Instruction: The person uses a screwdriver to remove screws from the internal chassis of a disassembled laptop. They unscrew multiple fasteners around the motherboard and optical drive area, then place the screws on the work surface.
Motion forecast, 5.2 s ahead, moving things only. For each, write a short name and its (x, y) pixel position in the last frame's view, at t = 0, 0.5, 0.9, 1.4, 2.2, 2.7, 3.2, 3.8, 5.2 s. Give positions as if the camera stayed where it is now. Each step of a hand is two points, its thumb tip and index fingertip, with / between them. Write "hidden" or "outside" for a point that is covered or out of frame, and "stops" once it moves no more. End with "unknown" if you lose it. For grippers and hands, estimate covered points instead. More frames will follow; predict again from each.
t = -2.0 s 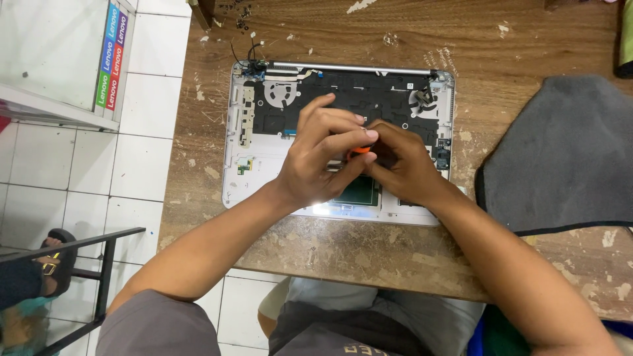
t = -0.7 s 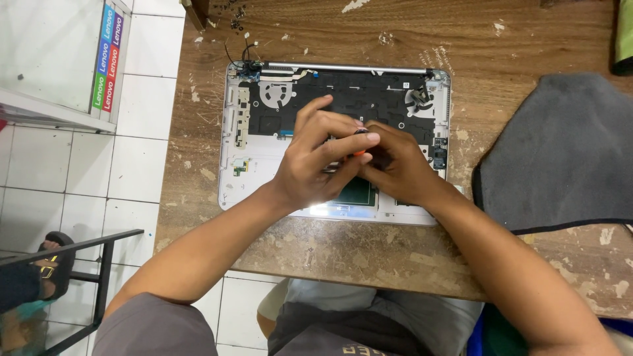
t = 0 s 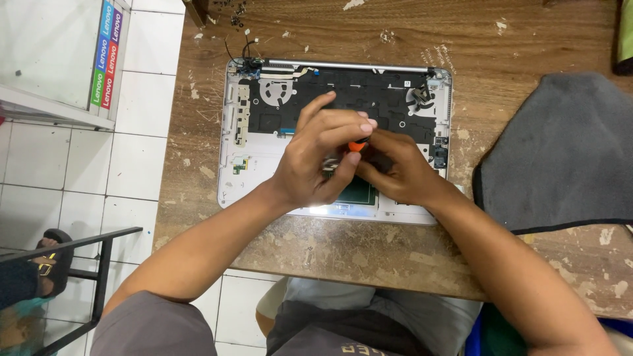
orange and black screwdriver: (356, 146) (358, 144) (357, 142) (355, 151) (354, 145) (354, 145) (356, 148) (403, 110) (415, 96)
left hand: (363, 156)/(373, 128) (363, 148)/(374, 124) (364, 153)/(372, 125) (362, 158)/(369, 141) (358, 158)/(369, 132) (357, 156)/(370, 133) (362, 152)/(370, 134) (366, 154)/(359, 144) (376, 176)/(374, 170)
right hand: (348, 162)/(344, 149) (345, 164)/(345, 147) (352, 159)/(344, 144) (350, 163)/(340, 150) (350, 158)/(334, 149) (353, 154)/(335, 149) (350, 164)/(339, 150) (379, 130)/(384, 114) (402, 111)/(403, 101)

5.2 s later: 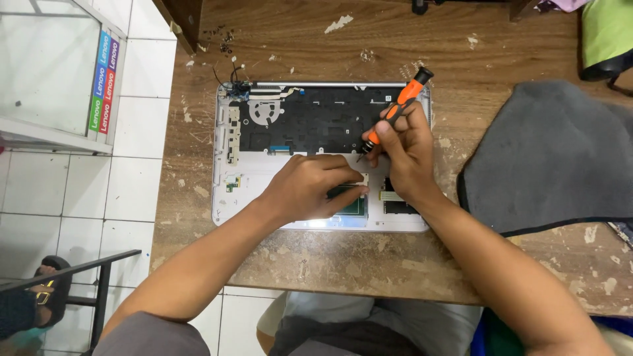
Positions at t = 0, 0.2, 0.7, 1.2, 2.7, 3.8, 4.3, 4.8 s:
orange and black screwdriver: (395, 111) (392, 112) (379, 112) (373, 110) (386, 120) (363, 136) (340, 138) (346, 137)
silver laptop chassis: (322, 155) (322, 155) (322, 155) (322, 153) (370, 141) stops
left hand: (362, 188)/(360, 182) (362, 185)/(360, 181) (339, 142)/(330, 155) (293, 122)/(255, 114) (344, 166)/(345, 165) (345, 160)/(352, 137) (351, 145)/(362, 119) (351, 144)/(355, 122)
right hand: (383, 126)/(384, 116) (379, 126)/(380, 117) (368, 128)/(367, 121) (364, 128)/(363, 121) (365, 136)/(376, 125) (344, 153)/(354, 142) (340, 152)/(337, 158) (346, 156)/(337, 145)

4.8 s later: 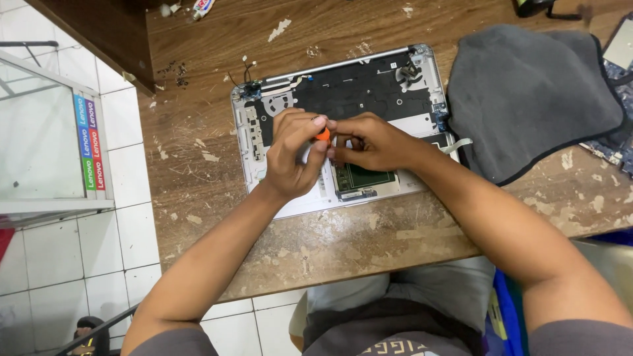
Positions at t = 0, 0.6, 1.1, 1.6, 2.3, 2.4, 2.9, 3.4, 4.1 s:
orange and black screwdriver: (322, 135) (325, 131) (324, 126) (327, 125) (327, 129) (334, 130) (334, 130) (331, 132) (329, 133)
left hand: (328, 141)/(325, 120) (330, 139)/(326, 116) (335, 134)/(315, 99) (339, 135)/(330, 115) (338, 138)/(335, 133) (344, 140)/(333, 134) (344, 142)/(338, 133) (341, 141)/(335, 137) (347, 147)/(331, 134)
right hand: (329, 153)/(317, 145) (326, 153)/(328, 138) (327, 149)/(323, 136) (322, 151)/(330, 150) (319, 152)/(328, 149) (319, 151)/(327, 145) (321, 157)/(328, 154) (322, 156)/(315, 149) (331, 151)/(327, 147)

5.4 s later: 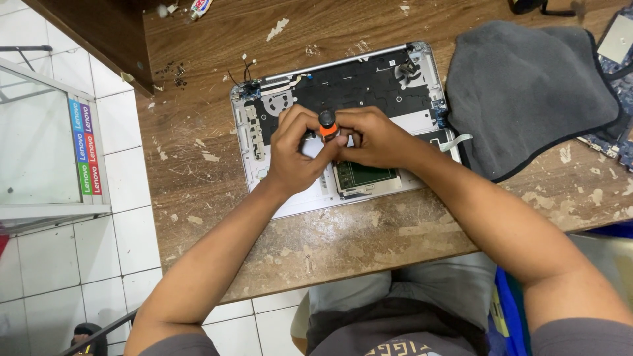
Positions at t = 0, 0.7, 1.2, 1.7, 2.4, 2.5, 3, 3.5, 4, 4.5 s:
orange and black screwdriver: (327, 130) (332, 129) (333, 124) (332, 122) (336, 128) (333, 129) (331, 129) (330, 131) (329, 135) (360, 88)
right hand: (326, 150)/(327, 141) (327, 150)/(327, 144) (326, 144)/(327, 141) (322, 140)/(326, 142) (329, 148)/(332, 142) (331, 147)/(332, 143) (329, 147)/(328, 140) (328, 147)/(329, 141) (331, 148)/(336, 146) (346, 116)/(348, 98)

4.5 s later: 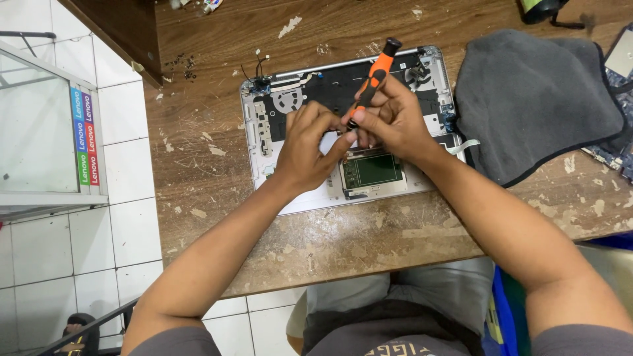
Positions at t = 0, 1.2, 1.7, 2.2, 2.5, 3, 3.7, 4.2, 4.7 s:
orange and black screwdriver: (371, 87) (395, 68) (389, 73) (371, 90) (367, 100) stops
left hand: (353, 135)/(342, 131) (352, 143)/(353, 133) (345, 143)/(341, 156) (387, 239)/(363, 230) (380, 216)/(382, 219) (388, 207)/(367, 189) (387, 201)/(354, 183) (384, 197)/(353, 180) (381, 221)/(359, 196)
right hand: (355, 115)/(358, 97) (373, 82)/(381, 69) (367, 88)/(378, 78) (348, 114)/(361, 100) (348, 125)/(357, 112) stops

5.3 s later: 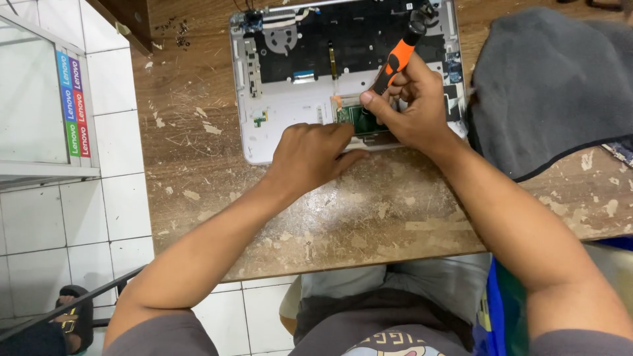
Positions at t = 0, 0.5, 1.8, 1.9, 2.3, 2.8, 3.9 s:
orange and black screwdriver: (394, 64) (367, 83) (348, 103) (346, 103) (340, 100) (338, 101) (338, 110)
silver laptop chassis: (348, 79) (338, 61) stops
left hand: (365, 153)/(339, 143) (310, 97)/(311, 83) (317, 96)/(330, 69) (316, 97)/(330, 69) (316, 100)/(337, 77) (319, 102)/(339, 84) (346, 122)/(341, 97)
right hand: (359, 93)/(380, 83) (343, 111)/(353, 98) (330, 132)/(344, 117) (330, 131)/(341, 113) (325, 126)/(336, 111) (324, 130)/(326, 110) (338, 120)/(337, 115)

